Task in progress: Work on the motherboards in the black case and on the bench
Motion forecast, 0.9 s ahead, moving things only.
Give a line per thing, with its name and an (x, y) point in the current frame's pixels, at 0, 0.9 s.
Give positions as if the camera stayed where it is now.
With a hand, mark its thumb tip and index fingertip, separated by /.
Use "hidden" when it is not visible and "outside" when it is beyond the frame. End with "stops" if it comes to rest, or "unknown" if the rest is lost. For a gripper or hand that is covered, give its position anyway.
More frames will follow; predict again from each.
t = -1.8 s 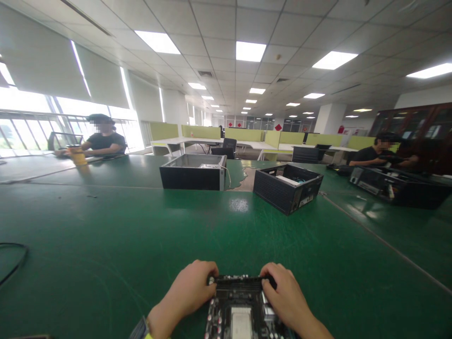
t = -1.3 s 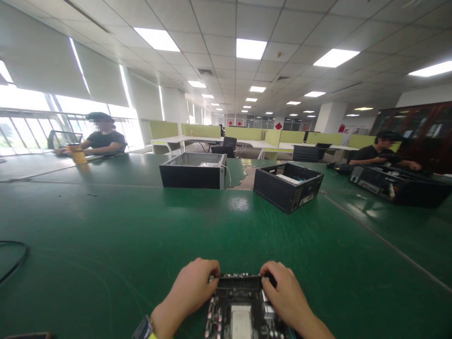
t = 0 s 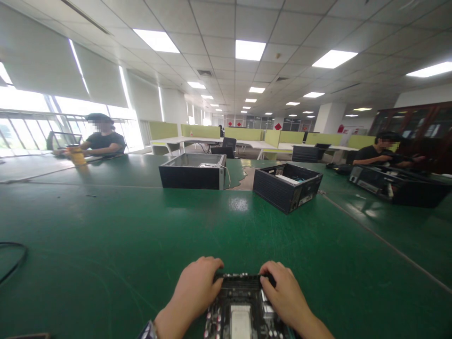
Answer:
left hand: (218, 280)/(223, 274) (215, 281)/(220, 283)

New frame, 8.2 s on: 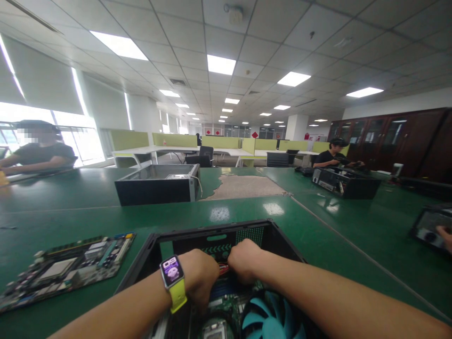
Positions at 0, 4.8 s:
green RAM stick: (71, 246) (214, 278)
right hand: (243, 280)/(237, 271) (233, 283)/(233, 264)

